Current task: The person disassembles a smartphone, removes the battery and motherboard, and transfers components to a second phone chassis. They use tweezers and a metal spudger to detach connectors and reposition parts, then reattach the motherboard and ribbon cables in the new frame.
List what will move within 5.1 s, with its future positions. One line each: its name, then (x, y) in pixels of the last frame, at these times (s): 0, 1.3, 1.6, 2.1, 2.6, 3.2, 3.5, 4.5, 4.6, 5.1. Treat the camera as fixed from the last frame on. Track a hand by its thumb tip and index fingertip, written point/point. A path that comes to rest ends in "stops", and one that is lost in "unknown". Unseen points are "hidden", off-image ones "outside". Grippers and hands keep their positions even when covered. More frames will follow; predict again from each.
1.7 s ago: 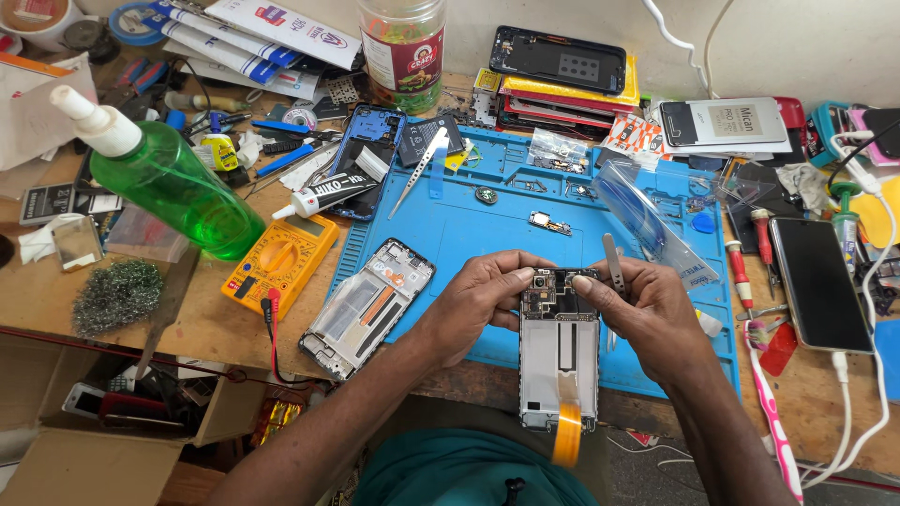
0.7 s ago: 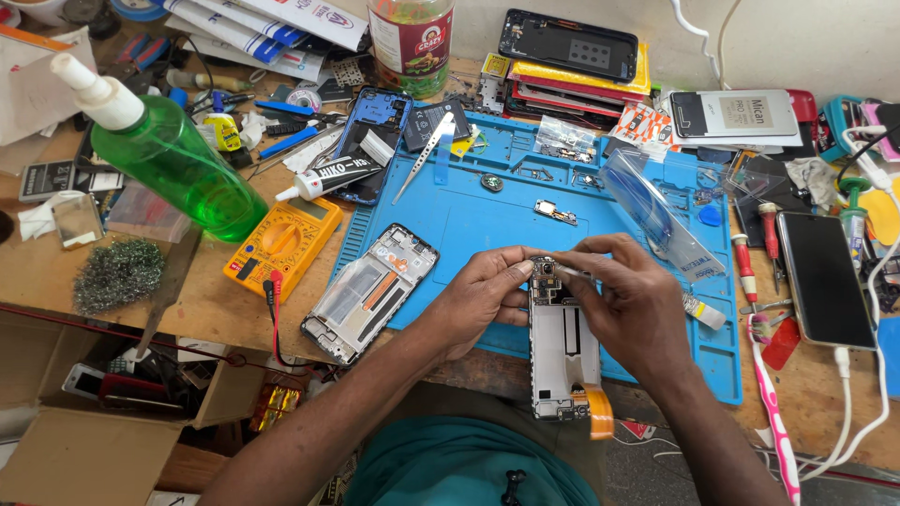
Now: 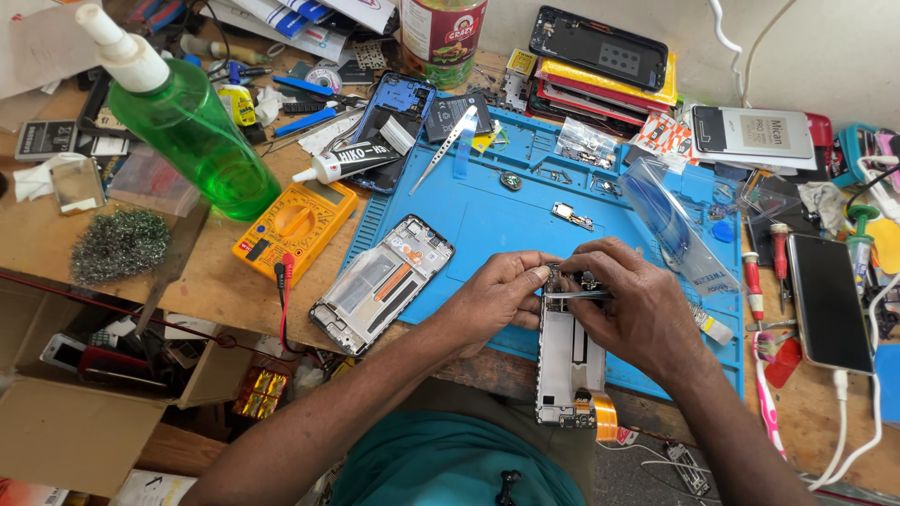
phone chassis with motherboard and orange ribbon cable: (570, 346) (562, 342) (562, 343) (566, 342) (566, 346) (572, 334) (565, 304) (546, 282) stops
metal tweezers: (588, 294) (579, 286) (575, 292) (627, 278) (628, 278) (598, 279) (592, 267) (532, 266) stops
left hand: (545, 269)/(571, 272) (540, 268)/(561, 267) (538, 267)/(561, 267) (535, 263)/(559, 260) (546, 269)/(560, 265) (528, 259)/(548, 253) (500, 274)/(505, 258) stops
right hand: (569, 299)/(568, 267) (559, 289)/(559, 272) (556, 290)/(557, 271) (600, 281)/(602, 256) (589, 280)/(588, 264) (579, 277)/(579, 264) (580, 283)/(574, 270) (523, 270)/(520, 253) stops

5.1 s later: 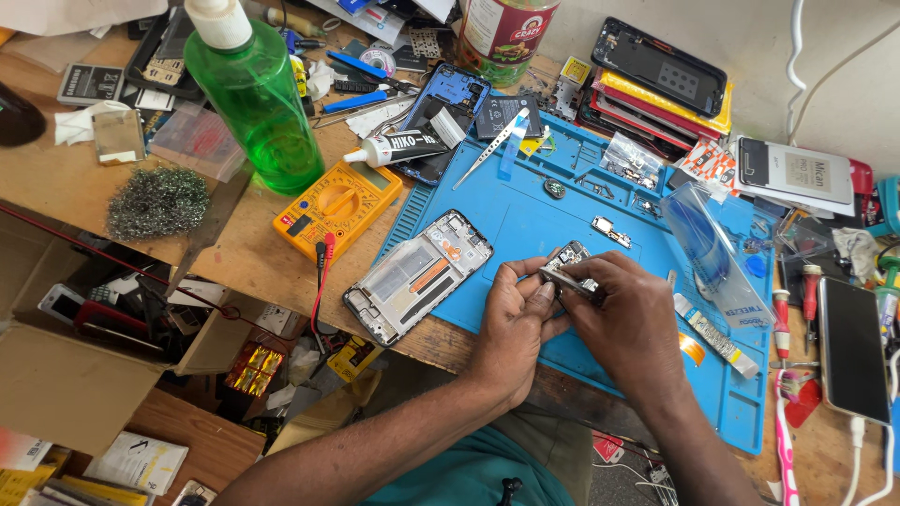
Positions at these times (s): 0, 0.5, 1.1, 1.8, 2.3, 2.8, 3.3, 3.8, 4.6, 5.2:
phone chassis with motherboard and orange ribbon cable: (591, 302) (593, 342) (590, 339) (591, 343) (588, 346) (592, 355) (591, 355) (590, 351) (604, 302) (592, 289)
metal tweezers: (574, 284) (621, 282) (589, 270) (602, 281) (656, 280) (716, 295) (625, 290) (613, 268) (770, 357) (770, 357)
left hand: (546, 283)/(550, 268) (550, 278)/(561, 262) (551, 273)/(560, 264) (554, 280)/(564, 265) (561, 284)/(568, 270) (565, 289)/(569, 277) (564, 287)/(569, 275) (564, 285)/(568, 271) (555, 282)/(558, 243) (556, 290)/(556, 244)
right hand: (566, 288)/(568, 270) (588, 282)/(577, 259) (579, 279)/(588, 261) (576, 280)/(578, 266) (632, 263)/(618, 256) (633, 286)/(622, 274) (587, 295)/(577, 258) (584, 286)/(572, 239) (703, 291)/(705, 274) (576, 286)/(591, 248)

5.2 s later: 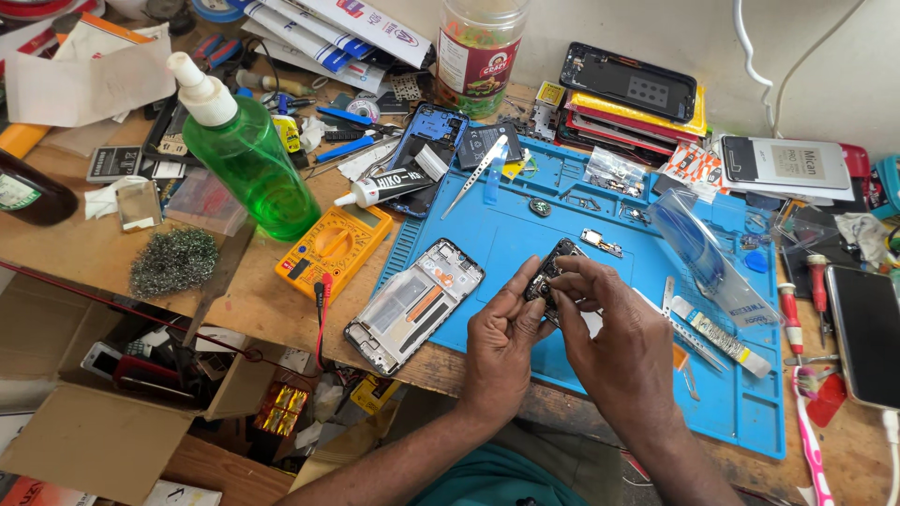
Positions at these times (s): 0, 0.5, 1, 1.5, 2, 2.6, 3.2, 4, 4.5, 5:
phone chassis with motherboard and orange ribbon cable: (577, 298) (577, 301) (566, 301) (583, 303) (576, 347) (558, 367) (566, 367) (560, 355) (561, 355) (565, 369)
small black camera module: hidden hidden hidden hidden (640, 318) (622, 336) hidden hidden hidden hidden
left hand: (541, 302)/(539, 259) (550, 313)/(547, 267) (546, 308)/(544, 265) (535, 301)/(535, 262) (521, 289)/(536, 271) (530, 294)/(544, 278) (510, 309)/(538, 293) (497, 320)/(527, 289) (483, 344)/(525, 306) (487, 339)/(524, 302)
right hand: (557, 296)/(565, 259) (563, 298)/(574, 255) (555, 298)/(555, 253) (603, 294)/(602, 253) (651, 322)/(643, 296) (630, 346)/(630, 334) (600, 334)/(585, 303) (568, 331)/(558, 295) (583, 362)/(554, 314) (576, 347)/(572, 302)

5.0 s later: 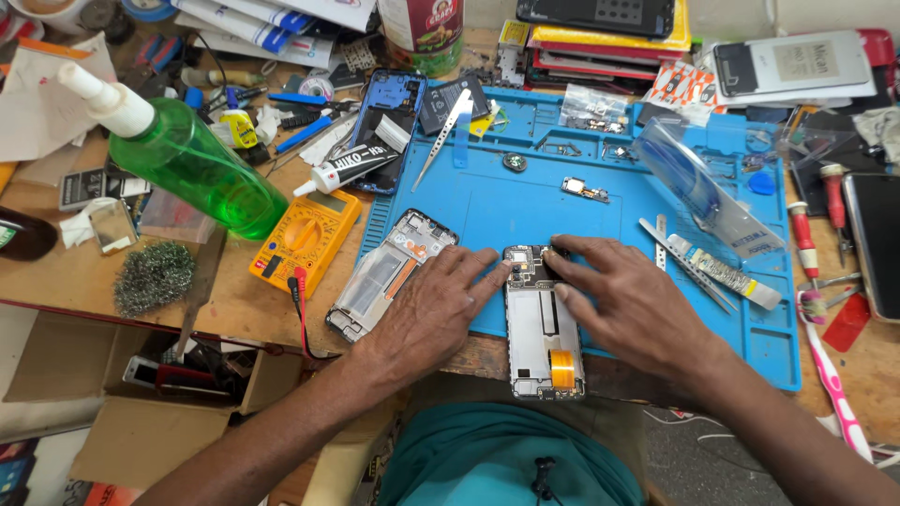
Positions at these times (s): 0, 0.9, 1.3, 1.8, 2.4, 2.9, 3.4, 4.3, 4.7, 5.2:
phone chassis with motherboard and orange ribbon cable: (543, 322) (542, 341) (550, 345) (555, 352) (640, 271) (551, 300) stops
small black camera module: hidden hidden hidden hidden hidden (616, 270) (605, 264) (519, 233) stops
left hand: (468, 300)/(500, 258) (541, 269)/(543, 269) (550, 278)/(553, 278) (554, 280)/(555, 280) (494, 255)/(485, 212) (527, 326)/(521, 270) (496, 297)/(494, 247) (497, 292)/(498, 242) (500, 283)/(510, 235) (493, 281)/(510, 235)
right hand: (559, 296)/(552, 250) (573, 311)/(582, 240) (574, 286)/(564, 277) (564, 286)/(556, 274) (655, 216)/(643, 192) (608, 240)/(602, 230) (605, 270)/(608, 258) (532, 237)/(525, 225) (546, 240)/(527, 224) (536, 244)/(532, 232)

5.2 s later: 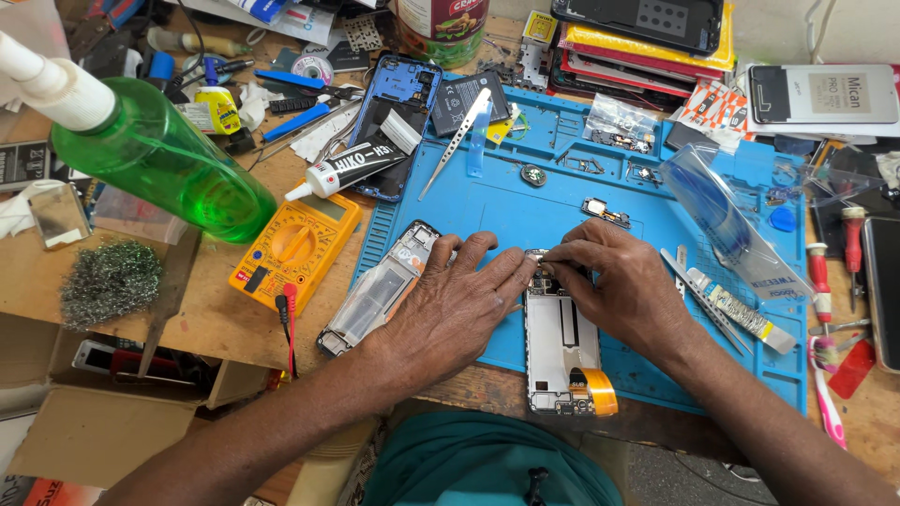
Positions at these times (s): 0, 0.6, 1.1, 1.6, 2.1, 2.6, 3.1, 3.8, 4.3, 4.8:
small black camera module: (541, 259) (538, 258) (538, 258) (539, 258) (542, 258) (571, 254) (553, 258) (533, 254) stops
left hand: (504, 307)/(527, 259) (479, 298)/(526, 261) (479, 299)/(525, 262) (479, 295)/(525, 260) (483, 291)/(530, 254) (481, 282)/(519, 250) (479, 320)/(520, 272) (479, 314)/(518, 270) (485, 313)/(518, 272) (496, 314)/(517, 274)
right hand: (553, 269)/(550, 257) (554, 271)/(549, 258) (552, 271)/(550, 255) (552, 275)/(549, 257) (554, 262)/(548, 250) (581, 242)/(574, 228) (566, 265)/(557, 252) (551, 262)/(537, 250) stops

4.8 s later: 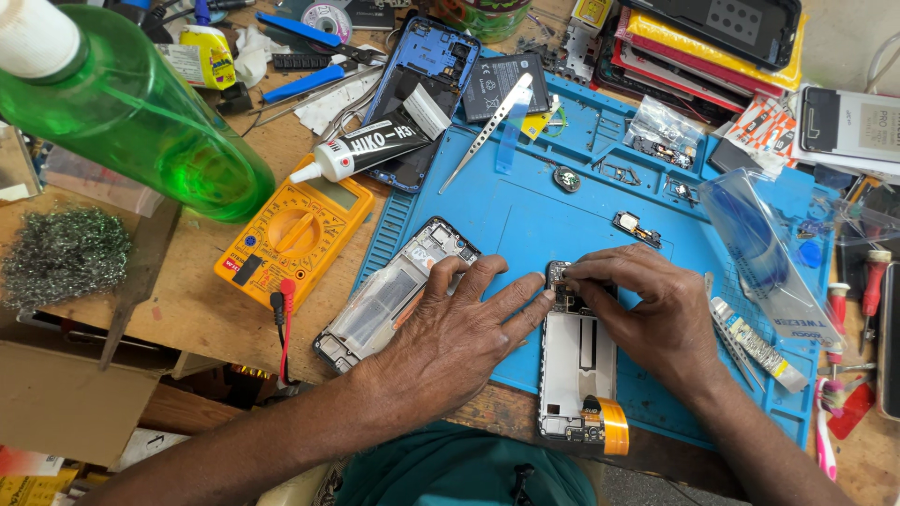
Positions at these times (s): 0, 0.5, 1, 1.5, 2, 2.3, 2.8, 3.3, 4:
left hand: (514, 340)/(543, 299) (504, 306)/(556, 276) (509, 302)/(562, 279) (504, 290)/(566, 280) (555, 296)/(556, 282) (549, 294)/(547, 282) (537, 289)/(533, 277) (518, 303)/(558, 292) (510, 294)/(556, 280)
right hand: (580, 288)/(572, 269) (576, 294)/(579, 266) (603, 312)/(594, 285) (601, 316)/(593, 287) (668, 287)/(686, 257) (691, 286)/(704, 257) (691, 289)/(719, 255) (681, 295)/(704, 256) (632, 298)/(637, 260)

